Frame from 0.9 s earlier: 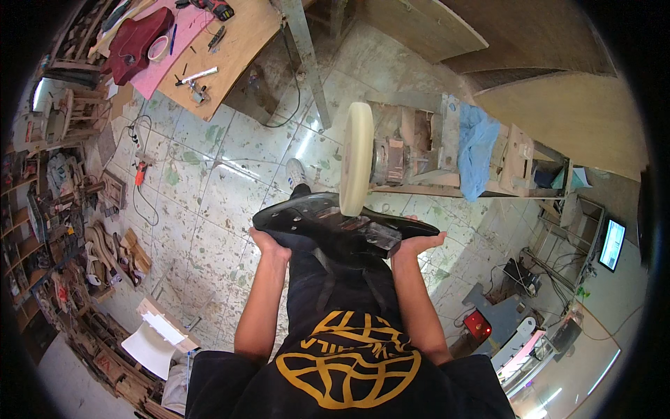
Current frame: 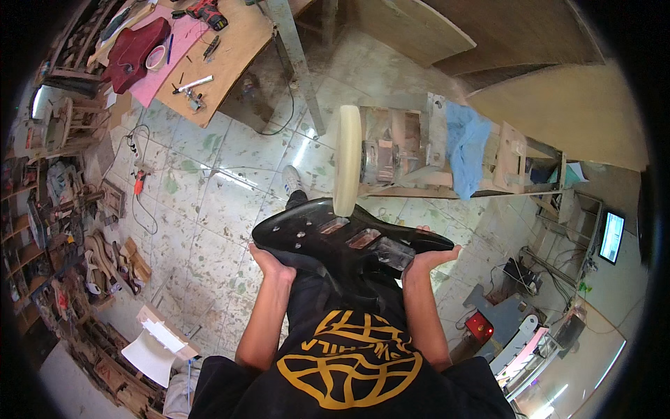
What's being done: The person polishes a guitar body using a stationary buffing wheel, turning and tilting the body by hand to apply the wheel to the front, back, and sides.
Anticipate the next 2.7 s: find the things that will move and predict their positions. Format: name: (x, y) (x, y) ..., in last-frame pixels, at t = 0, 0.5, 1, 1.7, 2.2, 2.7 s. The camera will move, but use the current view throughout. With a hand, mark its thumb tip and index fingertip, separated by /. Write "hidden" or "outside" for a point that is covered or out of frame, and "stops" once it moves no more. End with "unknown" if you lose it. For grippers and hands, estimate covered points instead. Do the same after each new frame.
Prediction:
black guitar body: (345, 240) (367, 238) (380, 239) (328, 235) (295, 235) (251, 241)
left hand: (252, 243)/(276, 222) (277, 226)/(303, 209) (293, 224)/(320, 213) (238, 240)/(261, 217) (207, 248)/(226, 221) (174, 259)/(187, 234)
right hand: (462, 249)/(435, 227) (477, 259)/(454, 236) (486, 270)/(465, 246) (440, 232)/(413, 216) (402, 219)/(381, 203) (357, 216)/(338, 199)

